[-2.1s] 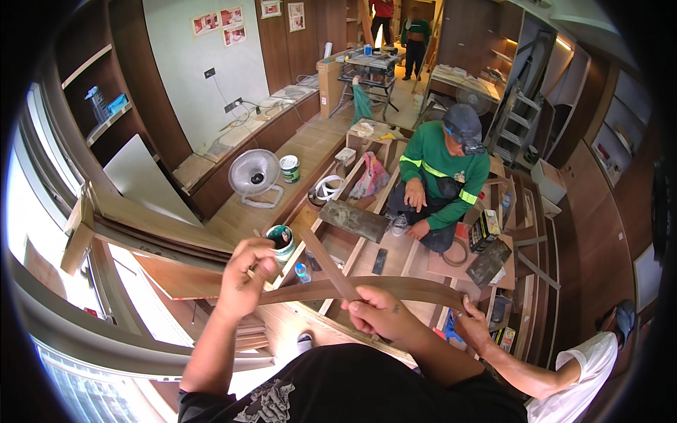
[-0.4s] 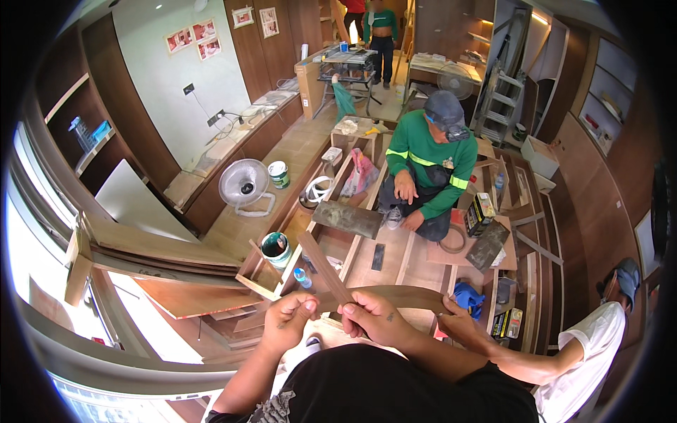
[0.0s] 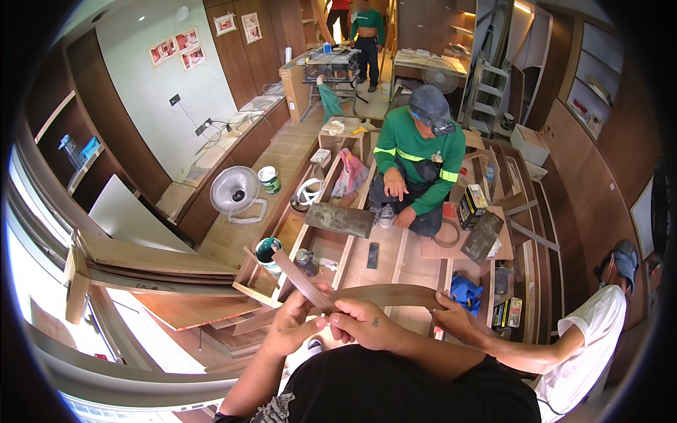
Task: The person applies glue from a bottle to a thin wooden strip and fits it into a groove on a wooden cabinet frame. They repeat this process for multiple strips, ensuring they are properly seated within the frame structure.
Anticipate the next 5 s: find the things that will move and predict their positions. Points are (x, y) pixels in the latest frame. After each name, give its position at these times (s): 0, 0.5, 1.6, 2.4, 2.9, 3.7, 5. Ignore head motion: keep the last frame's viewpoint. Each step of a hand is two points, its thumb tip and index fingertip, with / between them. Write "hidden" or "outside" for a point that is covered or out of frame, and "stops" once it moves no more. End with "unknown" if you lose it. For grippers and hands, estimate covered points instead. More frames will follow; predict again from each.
thin brown wooden strip: (307, 286) (307, 301) (270, 313) (268, 305) (288, 309) (321, 282) (302, 249)
left hand: (321, 305)/(326, 293) (293, 283)/(296, 276) (281, 318)/(280, 302) (238, 280)/(264, 285) (275, 314)/(287, 333) (242, 318)/(244, 324) (293, 320)/(298, 319)
right hand: (330, 318)/(335, 328) (328, 323)/(327, 329) (301, 331)/(307, 341) (302, 324)/(307, 338) (300, 298)/(302, 310) (377, 248)/(370, 254) (290, 289)/(289, 283)

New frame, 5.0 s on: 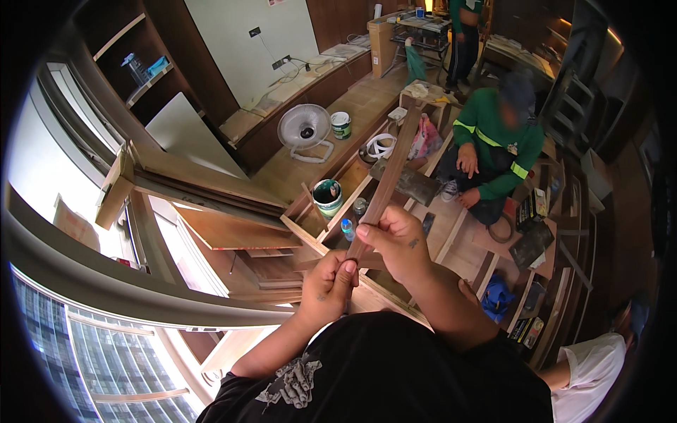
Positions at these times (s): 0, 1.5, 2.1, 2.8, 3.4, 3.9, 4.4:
thin brown wooden strip: (384, 190) (268, 264) (316, 321) (351, 301) (362, 271) (377, 254) (380, 250)
plastic bottle of yellow glue with black cap: (398, 276) (398, 276) (398, 276) (398, 276) (402, 277) (407, 242) (406, 235)
left hand: (352, 262)/(355, 263) (271, 289)/(284, 296) (306, 335)/(304, 328) (344, 311)/(346, 302) (362, 277)/(365, 268) (370, 269)/(372, 262) (374, 265)/(374, 259)
right hand: (361, 228)/(361, 222) (306, 297)/(324, 300) (407, 301)/(402, 308) (412, 276)/(400, 284) (412, 271)/(410, 267) (410, 244)/(410, 240) (410, 234)/(410, 232)

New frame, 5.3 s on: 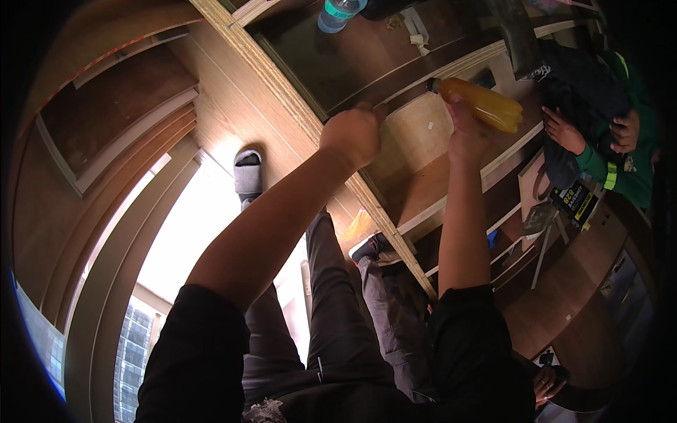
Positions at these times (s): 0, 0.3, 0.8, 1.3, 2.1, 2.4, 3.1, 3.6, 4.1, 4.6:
thin brown wooden strip: (404, 97) (405, 98) (401, 104) (399, 106) (420, 92) (415, 94) (421, 93) (413, 96) (395, 107) (387, 113)
plastic bottle of yellow glue with black cap: (478, 103) (476, 98) (471, 95) (466, 102) (488, 87) (471, 92) (485, 89) (482, 87) (473, 93) (475, 91)
left hand: (371, 127)/(381, 109) (369, 135)/(377, 113) (368, 145)/(374, 120) (364, 148)/(371, 119) (385, 131)/(393, 107) (384, 131)/(391, 108) (381, 134)/(390, 109) (375, 139)/(387, 110) (345, 159)/(352, 127) (333, 169)/(334, 166)
right hand: (456, 96)/(473, 89) (449, 91)/(464, 85) (440, 90)/(455, 83) (439, 95)/(453, 89) (457, 79)/(470, 75) (444, 84)/(460, 79) (453, 82)/(465, 76) (450, 84)/(462, 77) (440, 91)/(452, 84) (447, 84)/(458, 79)

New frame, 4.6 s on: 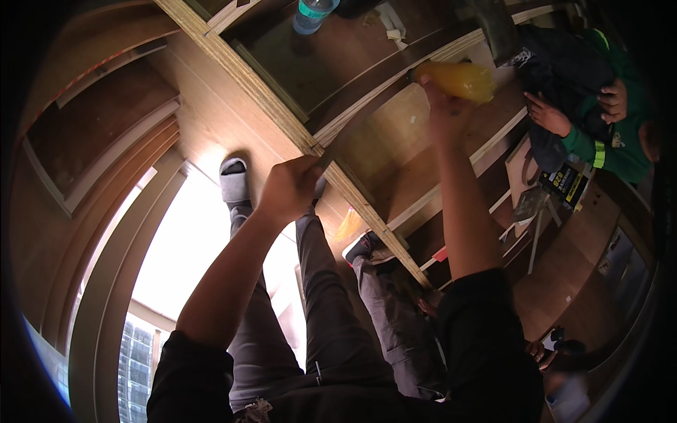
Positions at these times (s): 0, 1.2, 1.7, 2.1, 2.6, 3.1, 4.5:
thin brown wooden strip: (368, 109) (390, 92) (393, 92) (396, 85) (402, 81) (401, 81) (392, 89)
plastic bottle of yellow glue with black cap: (455, 80) (476, 71) (475, 75) (465, 72) (479, 57) (465, 65) (453, 73)
left hand: (318, 170)/(318, 166) (342, 144)/(341, 140) (347, 140)/(344, 135) (364, 118)/(358, 118) (367, 114)/(358, 113) (368, 109)/(359, 110) (340, 126)/(328, 121)
right hand: (427, 76)/(437, 70) (444, 68)/(451, 66) (440, 69)/(454, 65) (436, 70)/(447, 66) (450, 53)/(464, 51) (434, 66)/(444, 64) (422, 72)/(434, 65)

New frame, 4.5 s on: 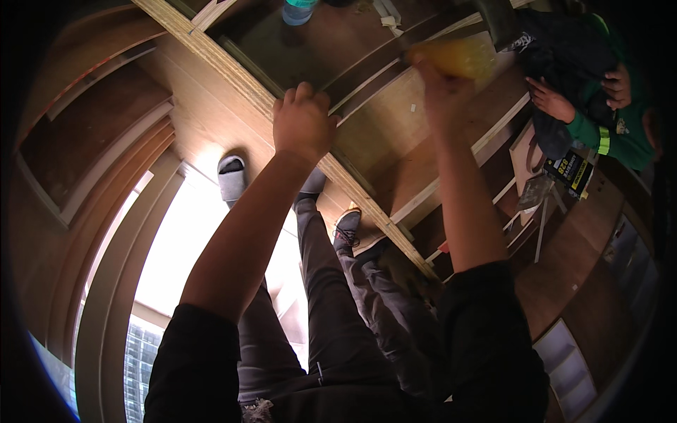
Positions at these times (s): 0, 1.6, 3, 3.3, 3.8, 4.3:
plastic bottle of yellow glue with black cap: (451, 58) (416, 89) (393, 115) (383, 123) (377, 126) (371, 137)
left hand: (335, 118)/(323, 114) (332, 121)/(317, 118) (274, 235)/(267, 234) (278, 263)/(272, 261) (281, 270)/(277, 270) (280, 269)/(275, 269)
right hand: (418, 58)/(431, 50) (387, 86)/(398, 78) (350, 127)/(358, 117) (343, 137)/(352, 124) (342, 137)/(351, 124) (338, 145)/(350, 131)

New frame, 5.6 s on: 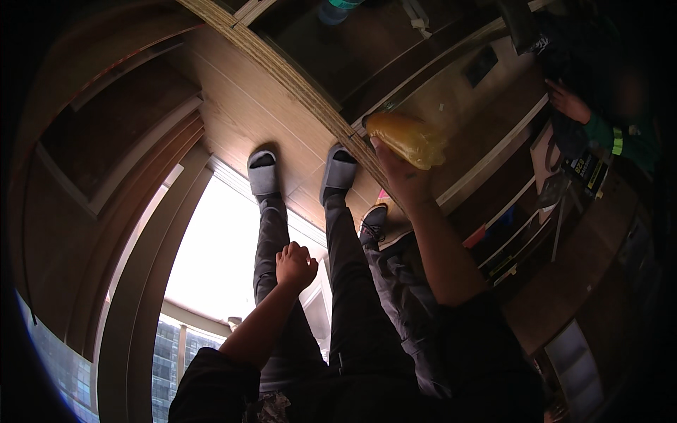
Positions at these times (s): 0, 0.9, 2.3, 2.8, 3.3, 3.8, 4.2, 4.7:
thin brown wooden strip: (419, 87) (419, 87) (419, 87) (419, 87) (419, 87) (429, 70) (461, 72) (404, 116)
plastic bottle of yellow glue with black cap: (405, 137) (446, 111) (429, 139) stops
right hand: (380, 139)/(389, 128) (411, 111)/(418, 104) (422, 122)/(419, 137) (434, 120)/(426, 135) (499, 60)/(503, 49) (503, 37)/(493, 21) (547, 93)/(540, 76) (484, 199)/(490, 186)

